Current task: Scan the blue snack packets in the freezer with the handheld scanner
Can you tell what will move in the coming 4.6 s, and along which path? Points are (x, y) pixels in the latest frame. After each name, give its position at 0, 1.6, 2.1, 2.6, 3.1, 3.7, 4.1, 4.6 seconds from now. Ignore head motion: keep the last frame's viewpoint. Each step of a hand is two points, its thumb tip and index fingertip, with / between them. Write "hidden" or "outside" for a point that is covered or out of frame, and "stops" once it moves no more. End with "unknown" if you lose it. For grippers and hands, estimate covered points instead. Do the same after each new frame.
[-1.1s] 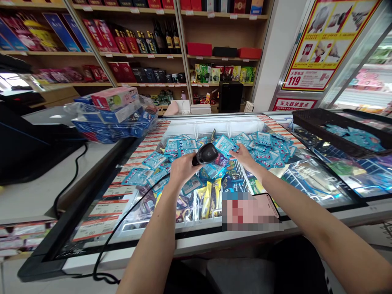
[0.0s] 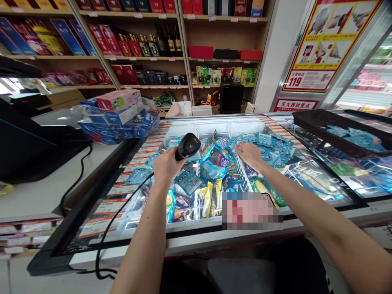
black handheld barcode scanner: (187, 147) (186, 158) (200, 163) (200, 162) (202, 163) (199, 161) (197, 159) (186, 159)
blue snack packet: hidden (216, 161) (221, 150) (219, 151) (219, 151) (258, 142) hidden hidden
left hand: (186, 158)/(180, 153) (182, 169)/(179, 161) (194, 172)/(193, 165) (196, 171)/(193, 165) (196, 172)/(194, 164) (193, 170)/(192, 162) (191, 168)/(190, 161) (180, 168)/(179, 161)
right hand: (236, 147)/(237, 148) (218, 156)/(223, 155) (224, 153)/(228, 148) (224, 155)/(226, 151) (222, 156)/(226, 153) (262, 144)/(263, 136) (252, 153)/(252, 142) (251, 148)/(255, 137)

